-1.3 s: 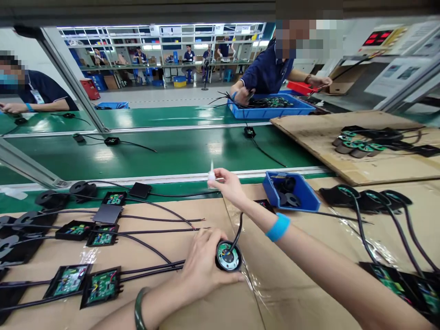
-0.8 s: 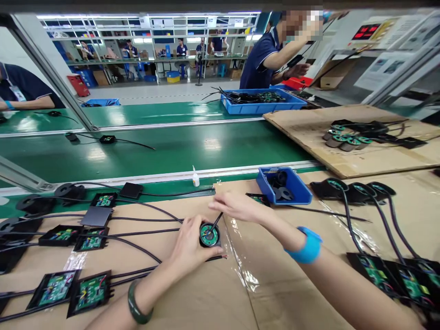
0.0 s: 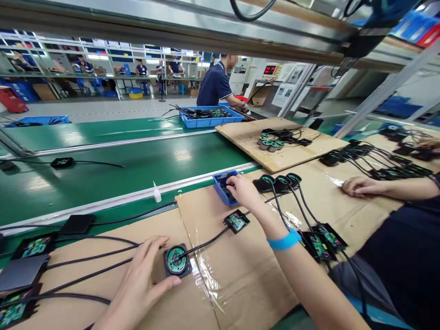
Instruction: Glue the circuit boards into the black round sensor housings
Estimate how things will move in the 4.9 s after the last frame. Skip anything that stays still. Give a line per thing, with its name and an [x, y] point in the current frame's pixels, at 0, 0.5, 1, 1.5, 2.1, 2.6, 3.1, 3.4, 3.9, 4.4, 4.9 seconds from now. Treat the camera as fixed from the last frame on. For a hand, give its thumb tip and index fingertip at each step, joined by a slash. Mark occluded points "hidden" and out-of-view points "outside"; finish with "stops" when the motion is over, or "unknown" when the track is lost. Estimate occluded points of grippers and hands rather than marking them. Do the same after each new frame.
black round sensor housing with wired box: [177, 260] [177, 260] [177, 260] [178, 259] [179, 258] [179, 255] [179, 258] [182, 263] [182, 280] [182, 282] [182, 289]
black round slotted cap: hidden [209, 196] [170, 260] [177, 255] [178, 256] [178, 253] [178, 257] [182, 266] [183, 282] [182, 283] [182, 290]
left hand: [174, 272]/[170, 240] [171, 260]/[169, 224] [167, 264]/[175, 242] [178, 268]/[186, 261] [180, 270]/[188, 263] [183, 262]/[189, 260] [180, 267]/[186, 265] [183, 274]/[182, 255] [187, 271]/[193, 259] [186, 272]/[189, 265] [178, 285]/[182, 263]
right hand: [222, 185]/[222, 184] [212, 197]/[214, 203] [195, 250]/[193, 254] [195, 250]/[194, 256] [196, 251]/[194, 256] [198, 250]/[195, 256] [201, 269]/[193, 268] [191, 266]/[182, 251] [186, 286]/[178, 259] [181, 292]/[173, 259] [175, 302]/[165, 269]

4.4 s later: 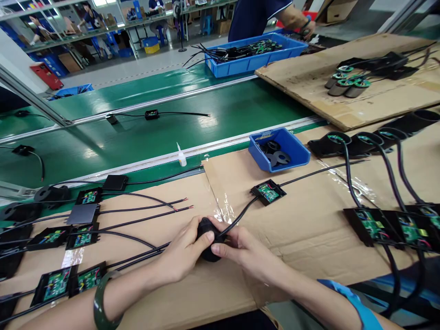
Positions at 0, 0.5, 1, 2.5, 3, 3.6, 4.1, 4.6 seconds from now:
black round slotted cap: [210, 241] [209, 247] [205, 243] [203, 235] [206, 239] [208, 244] [207, 239] [209, 239]
left hand: [214, 233]/[216, 226] [206, 242]/[209, 224] [210, 237]/[219, 230] [208, 257]/[213, 222] [206, 231]/[202, 212] [214, 237]/[208, 216] [210, 231]/[212, 219] [209, 232]/[206, 216]
right hand: [209, 249]/[199, 219] [203, 257]/[192, 228] [205, 249]/[194, 233] [202, 250]/[195, 235] [204, 244]/[193, 225] [207, 250]/[194, 222] [205, 242]/[193, 230] [203, 256]/[193, 234]

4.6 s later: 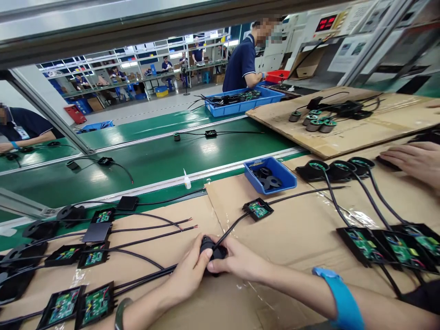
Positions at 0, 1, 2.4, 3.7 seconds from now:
black round sensor housing with wired box: [212, 256] [212, 252] [212, 256] [193, 288]
black round slotted cap: [213, 256] [212, 253] [212, 256] [186, 274]
left hand: [213, 247]/[210, 235] [216, 245]/[218, 241] [216, 257]/[218, 241] [192, 265]/[195, 272]
right hand: [208, 270]/[199, 251] [211, 258]/[200, 242] [212, 265]/[207, 253] unknown

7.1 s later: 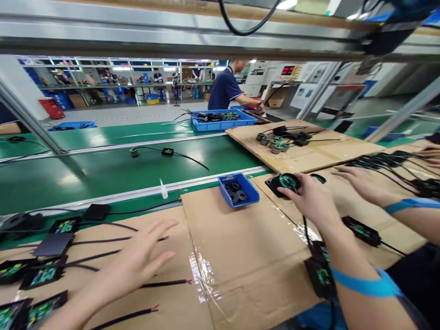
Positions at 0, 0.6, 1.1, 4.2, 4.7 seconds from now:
white glue bottle: [164, 191] [164, 191] [164, 191] [219, 237] [213, 246]
black round sensor housing with wired box: [285, 185] [155, 245] [118, 273] [166, 265] [157, 260]
left hand: [171, 251]/[176, 222] [166, 242]/[161, 220] [142, 268]/[155, 253] [180, 269]/[175, 243] [178, 285]/[180, 253]
right hand: [276, 184]/[285, 177] [230, 315]/[232, 280] [242, 284]/[238, 250] [226, 238]/[220, 231] [212, 238]/[208, 236]

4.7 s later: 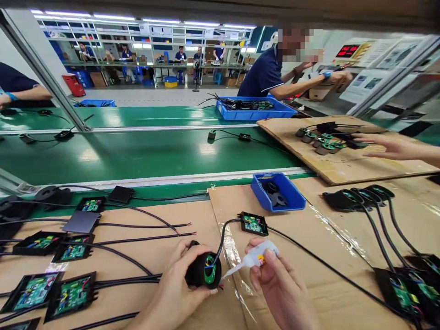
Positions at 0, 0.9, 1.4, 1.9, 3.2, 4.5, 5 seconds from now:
white glue bottle: [257, 256] [240, 270] [234, 271] [231, 267] [244, 266] [239, 278] [255, 270]
left hand: [212, 290]/[214, 255] [204, 283]/[213, 252] [206, 281]/[214, 251] [207, 283]/[215, 252] [205, 282]/[216, 254] [205, 283]/[217, 254] [212, 287]/[212, 254]
right hand: [264, 250]/[251, 243] [238, 277]/[234, 261] [235, 281]/[230, 268] [232, 275]/[228, 262] [248, 278]/[244, 263] [243, 293]/[236, 267] [282, 286]/[267, 266]

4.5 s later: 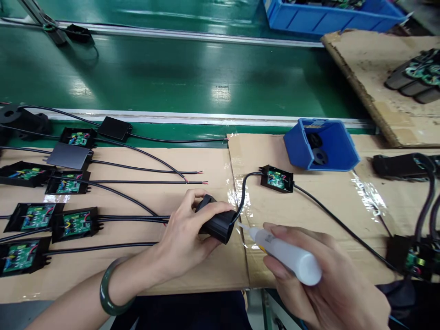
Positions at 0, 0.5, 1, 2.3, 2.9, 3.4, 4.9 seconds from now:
white glue bottle: [285, 253] [355, 268] [316, 274] hidden [288, 109] [217, 119] [237, 106]
black round sensor housing with wired box: [217, 220] [216, 221] [220, 225] [217, 223] [216, 201] [213, 201] [224, 203]
left hand: [213, 230]/[234, 207] [221, 235]/[228, 208] [245, 262]/[227, 213] [243, 256]/[225, 212] [224, 219]/[222, 191] [218, 217]/[222, 188] [204, 205]/[212, 182]
right hand: [264, 252]/[268, 230] [351, 270]/[327, 239] [264, 259]/[270, 235] [277, 260]/[269, 235] [271, 117]/[272, 114] [210, 116]/[211, 114] [325, 132]/[325, 137]

